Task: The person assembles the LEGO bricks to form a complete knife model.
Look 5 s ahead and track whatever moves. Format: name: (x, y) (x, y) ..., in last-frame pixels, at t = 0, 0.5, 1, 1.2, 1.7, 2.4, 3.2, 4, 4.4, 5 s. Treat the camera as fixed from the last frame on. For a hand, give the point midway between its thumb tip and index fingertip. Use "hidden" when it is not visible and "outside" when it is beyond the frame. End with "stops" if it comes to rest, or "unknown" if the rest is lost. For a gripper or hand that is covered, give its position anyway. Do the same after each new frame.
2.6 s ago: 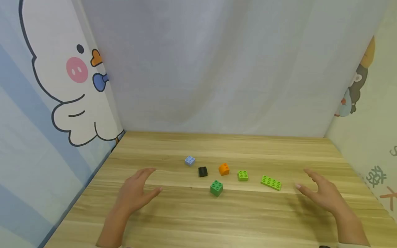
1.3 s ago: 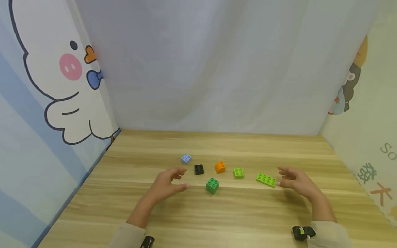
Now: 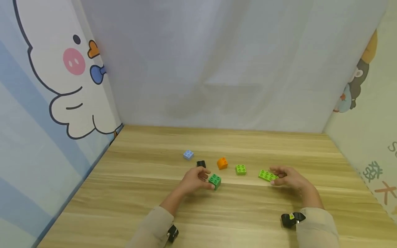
long lime green plate: (268, 176) (268, 177) (267, 176) (267, 176) (268, 172) (258, 169) (240, 171) (226, 173) (221, 176) (219, 176)
right hand: (263, 172) (263, 173) (261, 175) (261, 174) (263, 172) (253, 168) (238, 169) (224, 171) (219, 173) (217, 173)

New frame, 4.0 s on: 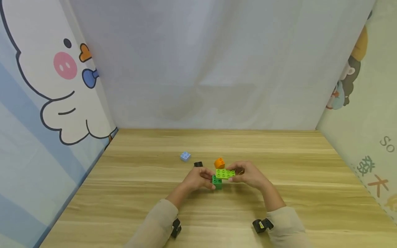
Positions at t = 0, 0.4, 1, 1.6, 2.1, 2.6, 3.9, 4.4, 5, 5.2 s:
long lime green plate: (225, 174) (220, 177) (218, 178) (218, 177) (218, 178) (218, 179) (219, 179) stops
right hand: (224, 172) (218, 174) (216, 174) (215, 175) (215, 176) (215, 177) (224, 172) (233, 167) stops

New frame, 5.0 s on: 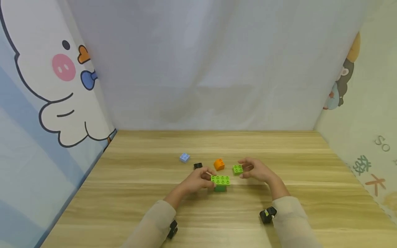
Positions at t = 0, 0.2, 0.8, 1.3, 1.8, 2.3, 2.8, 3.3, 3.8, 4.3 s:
lime green square brick: (238, 169) (238, 169) (238, 170) (238, 169) (238, 168) (233, 171) (227, 172) (223, 175) stops
right hand: (234, 166) (234, 166) (234, 167) (234, 166) (235, 166) (230, 169) (225, 170) (220, 173) stops

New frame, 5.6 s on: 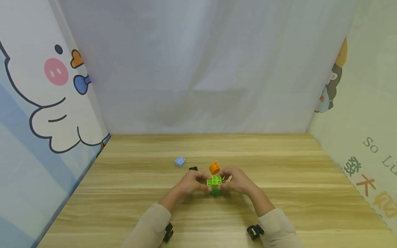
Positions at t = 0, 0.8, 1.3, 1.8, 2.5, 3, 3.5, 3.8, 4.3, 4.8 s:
left hand: (209, 181) (208, 181) (207, 181) (202, 172) (192, 169) (185, 165) (190, 167) stops

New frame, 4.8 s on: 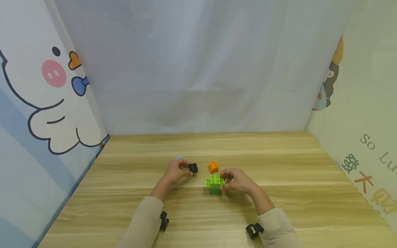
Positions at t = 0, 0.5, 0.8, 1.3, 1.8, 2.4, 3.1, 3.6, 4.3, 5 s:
black square brick: (193, 168) (196, 169) (199, 169) (205, 168) (210, 171) (214, 175) stops
left hand: (189, 166) (193, 167) (195, 167) (200, 167) (206, 169) (210, 173) stops

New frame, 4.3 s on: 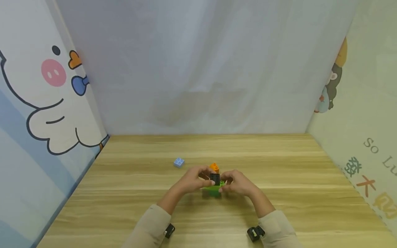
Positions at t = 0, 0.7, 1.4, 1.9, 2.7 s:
long lime green plate: (215, 186) (216, 186) (214, 184) (214, 184) (220, 193)
left hand: (211, 176) (211, 174) (200, 169) (191, 165) (179, 167)
right hand: (214, 183) (215, 183) (214, 181) (215, 181) (220, 190)

